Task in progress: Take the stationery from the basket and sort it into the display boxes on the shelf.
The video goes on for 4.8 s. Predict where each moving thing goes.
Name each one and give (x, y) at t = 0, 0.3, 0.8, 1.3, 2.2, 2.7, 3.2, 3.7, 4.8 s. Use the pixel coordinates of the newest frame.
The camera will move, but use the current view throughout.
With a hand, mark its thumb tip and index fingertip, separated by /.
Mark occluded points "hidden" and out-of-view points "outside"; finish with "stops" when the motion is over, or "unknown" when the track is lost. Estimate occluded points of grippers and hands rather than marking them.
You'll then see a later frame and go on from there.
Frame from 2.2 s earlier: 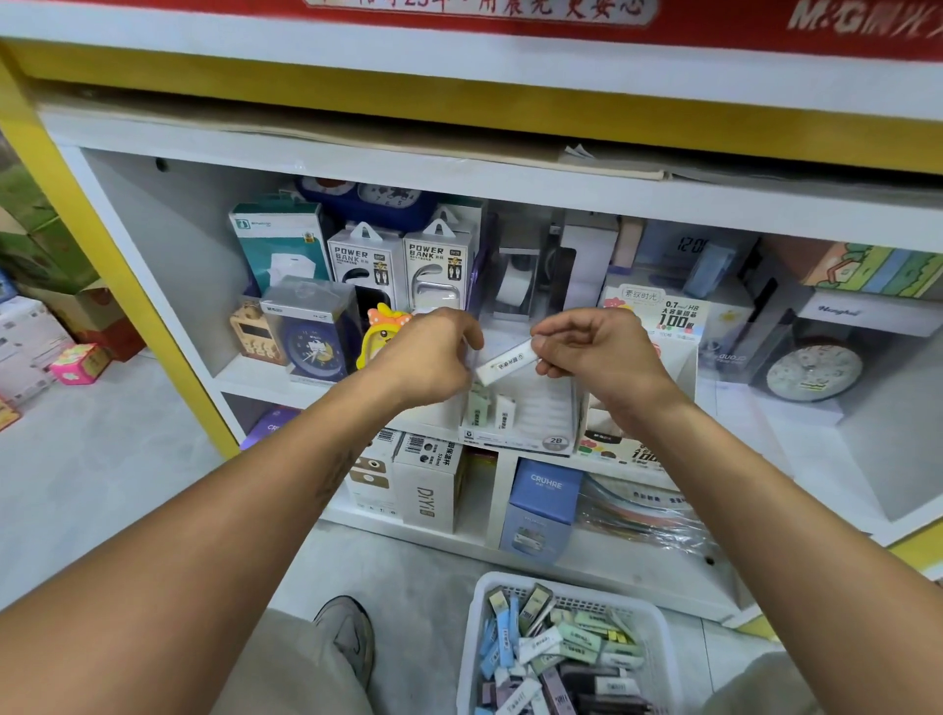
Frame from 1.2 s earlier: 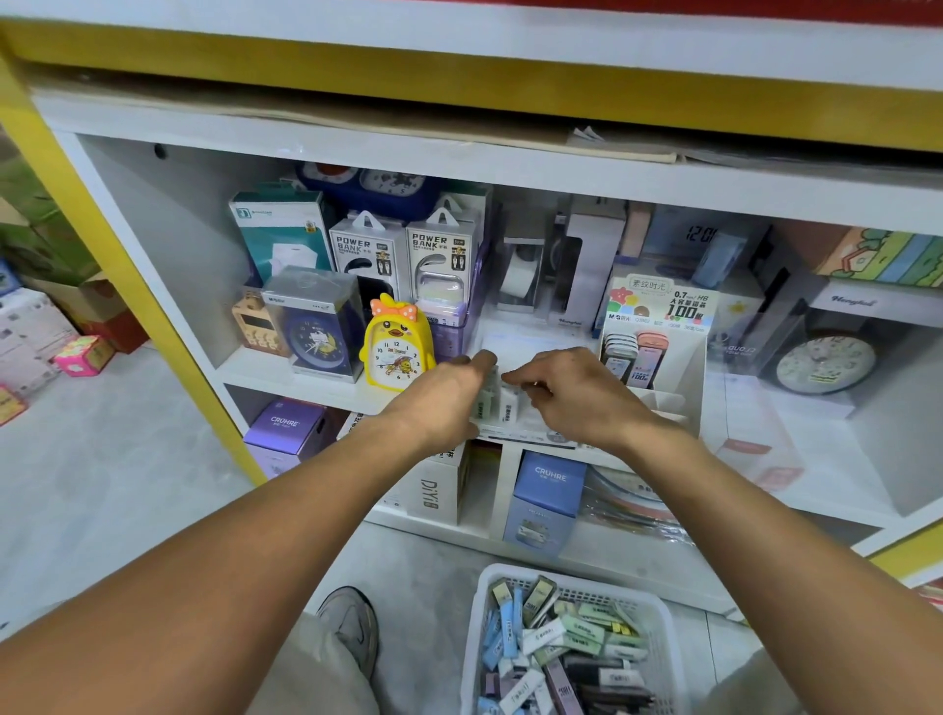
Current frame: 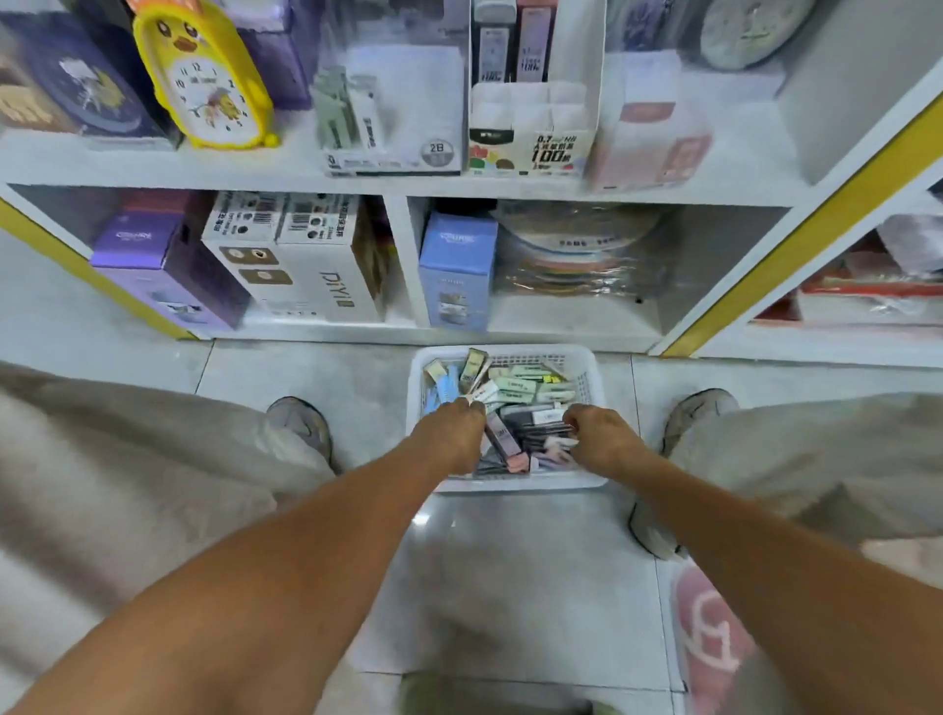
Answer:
bunch of black and pink lead cases: (539, 427) (539, 427) (550, 421) (561, 415) (463, 380) (450, 378) (480, 302) (349, 7) outside
pink lead case: hidden hidden hidden hidden hidden (480, 406) (521, 307) (458, 37) outside
pale pink mechanical pencil: hidden hidden hidden hidden hidden (440, 442) (481, 385) (407, 206) (436, 70)
left hand: (467, 449)/(472, 421) (521, 451)/(523, 423) (548, 443)/(548, 422) (527, 437)/(541, 410) (459, 414)/(454, 400) (466, 417)/(461, 413) (521, 327)/(517, 334) (455, 105)/(439, 88) outside
right hand: (575, 447)/(569, 426) (558, 455)/(573, 429) (586, 450)/(574, 433) (596, 438)/(585, 411) (477, 422)/(480, 428) (476, 421)/(490, 426) (502, 336)/(516, 344) (432, 150)/(430, 123) outside

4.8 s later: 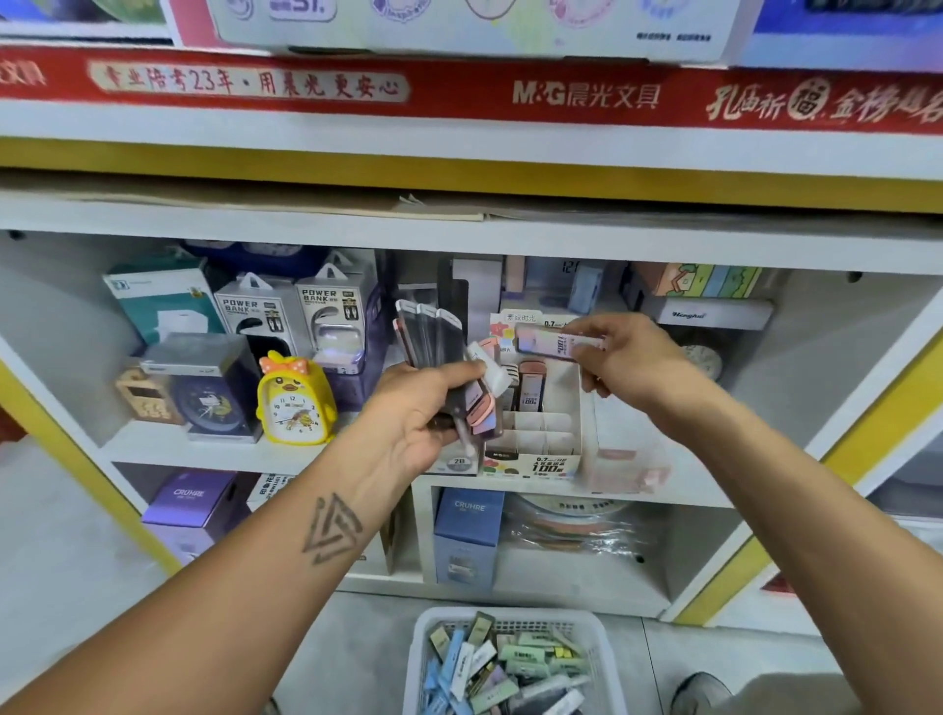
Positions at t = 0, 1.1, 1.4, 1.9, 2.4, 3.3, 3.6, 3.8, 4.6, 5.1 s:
bunch of black and pink lead cases: (438, 351) (430, 347) (388, 332) (323, 331) (314, 331) (405, 348) (447, 351) (446, 359) (442, 364) (462, 355)
small white lead case: (489, 369) (474, 367) (482, 353) (445, 392) (418, 400) hidden hidden hidden hidden hidden
pink lead case: hidden hidden (429, 348) (366, 350) (361, 355) (447, 375) (507, 380) (554, 354) (531, 388) hidden
pink lead case: hidden hidden hidden hidden hidden (433, 410) (480, 410) (477, 418) (471, 421) (506, 412)
pale pink mechanical pencil: (466, 435) (448, 436) (410, 417) (346, 416) (339, 419) (413, 433) (462, 439) (458, 444) (453, 447) (481, 442)
left hand: (487, 372)/(476, 369) (475, 374)/(457, 364) (430, 358)/(414, 347) (369, 360)/(362, 352) (362, 364)/(357, 353) (449, 382)/(433, 366) (493, 391)/(483, 377) (492, 395)/(476, 381) (486, 396)/(466, 383) (505, 396)/(492, 389)
right hand: (573, 352)/(567, 333) (482, 392)/(492, 385) (500, 374)/(496, 362) (467, 384)/(450, 366) (433, 396)/(427, 386) (446, 372)/(449, 393) (526, 353)/(527, 355) (567, 335)/(566, 309) (541, 370)/(533, 373) (508, 424)/(514, 403)

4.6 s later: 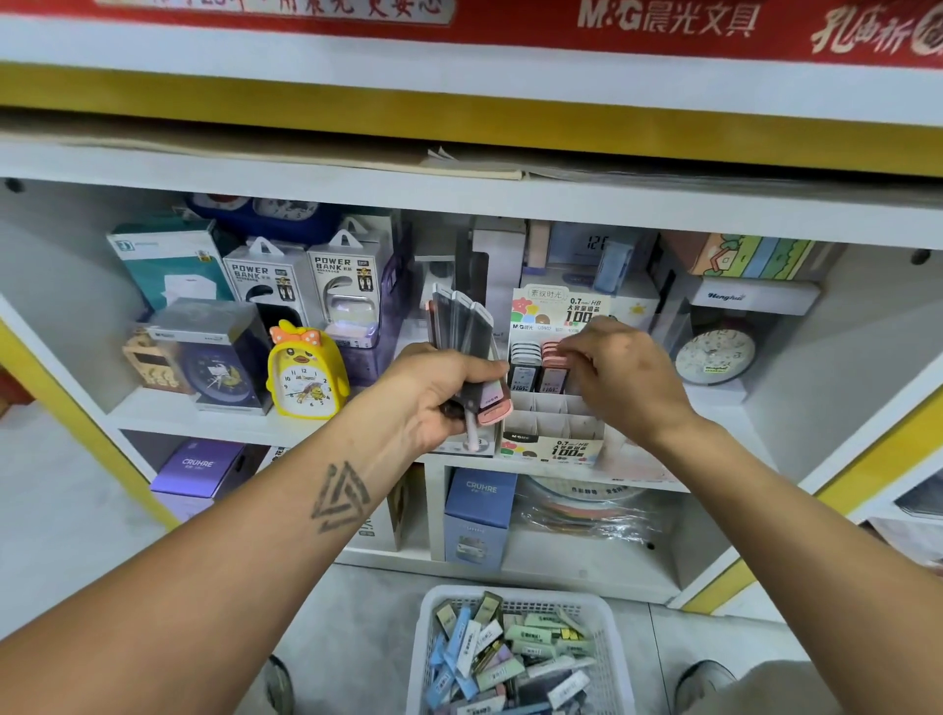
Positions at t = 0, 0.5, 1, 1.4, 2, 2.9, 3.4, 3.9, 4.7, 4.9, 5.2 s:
bunch of black and pink lead cases: (463, 339) (485, 331) (459, 331) (458, 333) (475, 345) (448, 322) (506, 321) (562, 331) (552, 343) (545, 345) (539, 346)
pink lead case: (492, 401) (529, 392) (571, 330) (571, 361) (556, 368) hidden hidden hidden hidden hidden hidden
pale pink mechanical pencil: (471, 427) (502, 423) (480, 420) (479, 421) (487, 432) (515, 337) (557, 359) (656, 352) (647, 350) (635, 352) (624, 354)
left hand: (509, 375)/(487, 360) (529, 375)/(515, 368) (501, 371)/(500, 367) (499, 375)/(495, 370) (516, 384)/(510, 382) (489, 337)/(493, 338) (558, 355)/(549, 347) (607, 371)/(596, 362) (593, 386)/(583, 374) (585, 385)/(578, 373) (579, 386)/(570, 374)
right hand: (567, 349)/(557, 353) (532, 405)/(538, 384) (599, 321)/(582, 302) (578, 345)/(573, 329) (575, 353)/(560, 348) (534, 397)/(527, 370) (567, 423)/(564, 414) (665, 302)/(672, 289) (667, 317)/(662, 310) (656, 321)/(654, 321) (651, 336)/(631, 331)

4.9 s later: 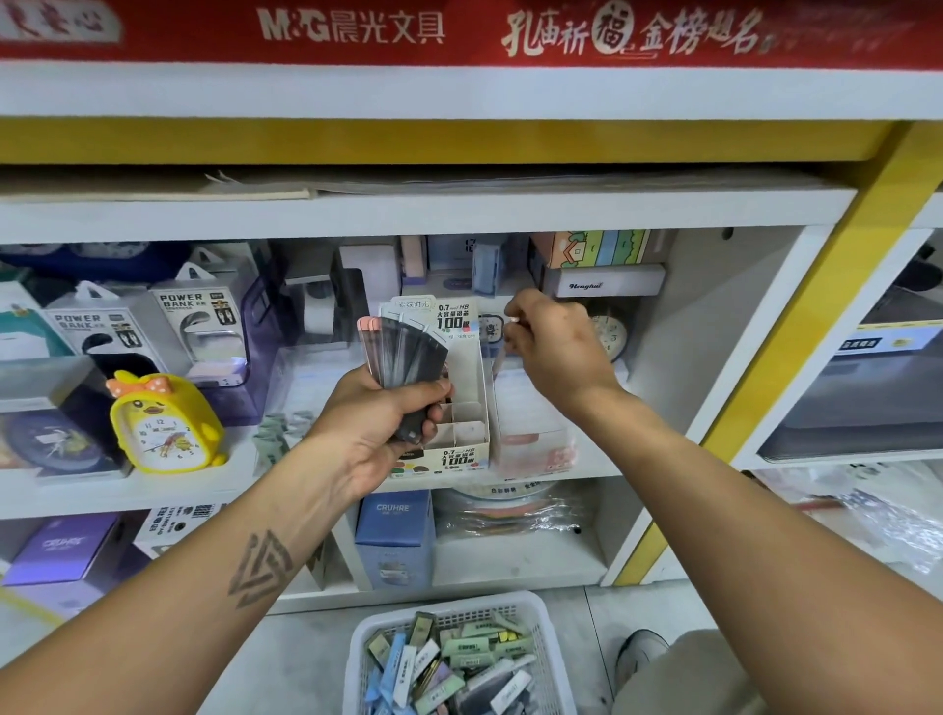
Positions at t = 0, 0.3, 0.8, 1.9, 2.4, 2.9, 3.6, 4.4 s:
bunch of black and pink lead cases: (405, 358) (400, 360) (382, 358) (301, 373) (309, 375) (308, 376) (346, 387) (321, 380)
black lead case with white cap: hidden hidden hidden (446, 362) (412, 372) (394, 383) hidden hidden
left hand: (449, 394)/(445, 381) (443, 395)/(438, 384) (432, 388)/(427, 383) (346, 369)/(347, 375) (331, 363)/(345, 373) (333, 367)/(351, 378) (378, 386)/(386, 388) (342, 382)/(354, 385)
right hand: (516, 319)/(517, 318) (516, 333)/(499, 330) (473, 405)/(506, 416) (459, 326)/(449, 307) (433, 342)/(420, 332) (404, 358)/(400, 356) (391, 340)/(390, 346) (403, 369)/(402, 352)

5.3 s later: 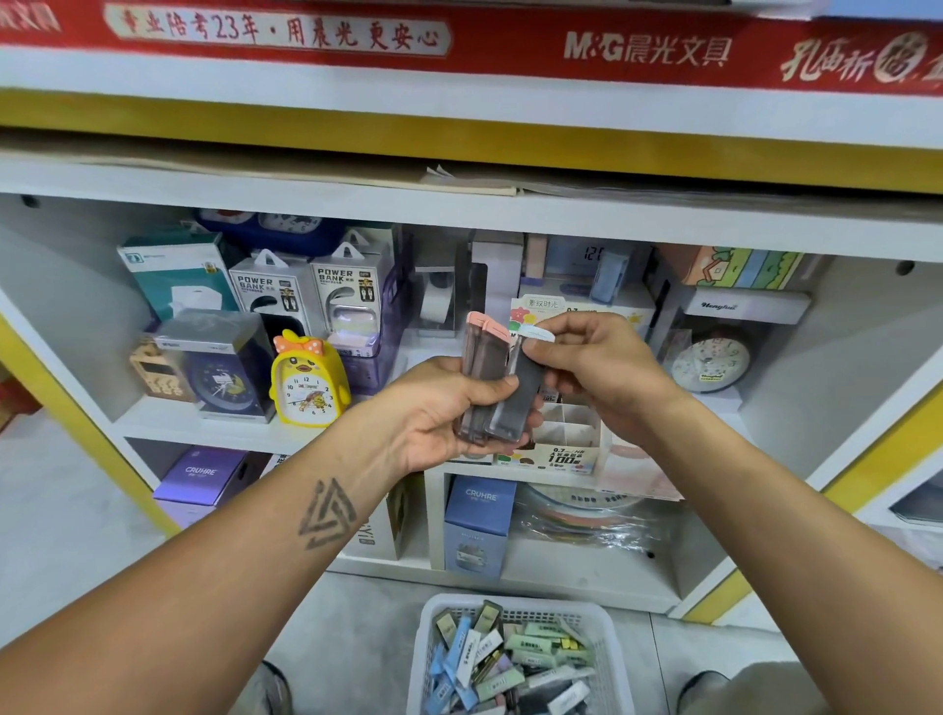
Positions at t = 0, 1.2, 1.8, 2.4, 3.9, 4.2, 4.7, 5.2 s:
bunch of black and pink lead cases: (488, 377) (487, 397) hidden hidden hidden hidden hidden hidden
black lead case with white cap: (520, 383) (487, 400) (523, 384) hidden hidden hidden hidden hidden
pink lead case: (486, 369) (503, 337) (584, 379) (548, 354) (558, 381) (550, 392) (548, 380) (548, 380)
left hand: (517, 390)/(522, 383) (523, 363)/(527, 375) (520, 391)/(526, 347) (545, 377)/(552, 361) (515, 409)/(527, 356) (508, 413)/(525, 361) (467, 580)/(470, 563) outside/(475, 685)
right hand: (526, 346)/(525, 338) (537, 325)/(532, 342) (583, 352)/(573, 326) (562, 336)/(558, 331) (567, 358)/(574, 345) (579, 367)/(565, 366) (549, 584)/(525, 577) outside

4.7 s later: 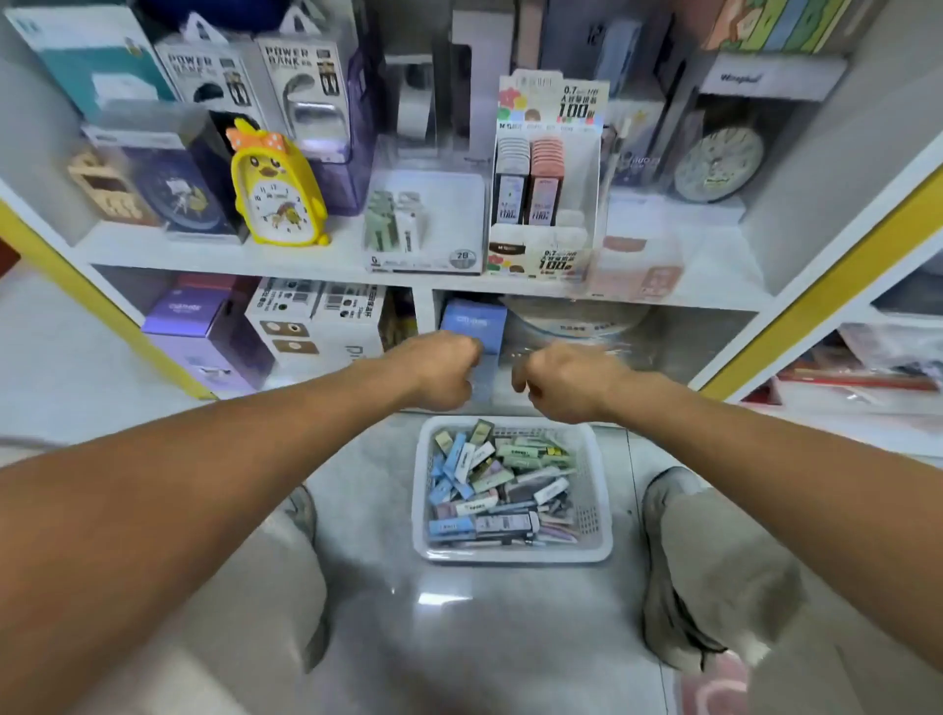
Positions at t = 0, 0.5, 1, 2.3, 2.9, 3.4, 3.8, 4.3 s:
bunch of lead cases and pencils: hidden hidden hidden (508, 461) (511, 454) (507, 402) (526, 255) (549, 162)
light blue mechanical pencil: hidden hidden hidden (521, 437) (531, 422) (578, 397) (642, 238) (675, 141)
left hand: (460, 380)/(463, 369) (472, 515)/(471, 481) (484, 530)/(500, 467) (498, 491)/(495, 451) (505, 488)/(515, 458) (511, 452)/(517, 409) (551, 286)/(564, 251) (581, 177)/(586, 159)
right hand: (538, 383)/(515, 382) (556, 518)/(559, 512) (557, 531)/(559, 513) (559, 514)/(553, 498) (560, 414)/(552, 425) (601, 387)/(601, 389) (673, 186)/(686, 158) (706, 103)/(709, 92)

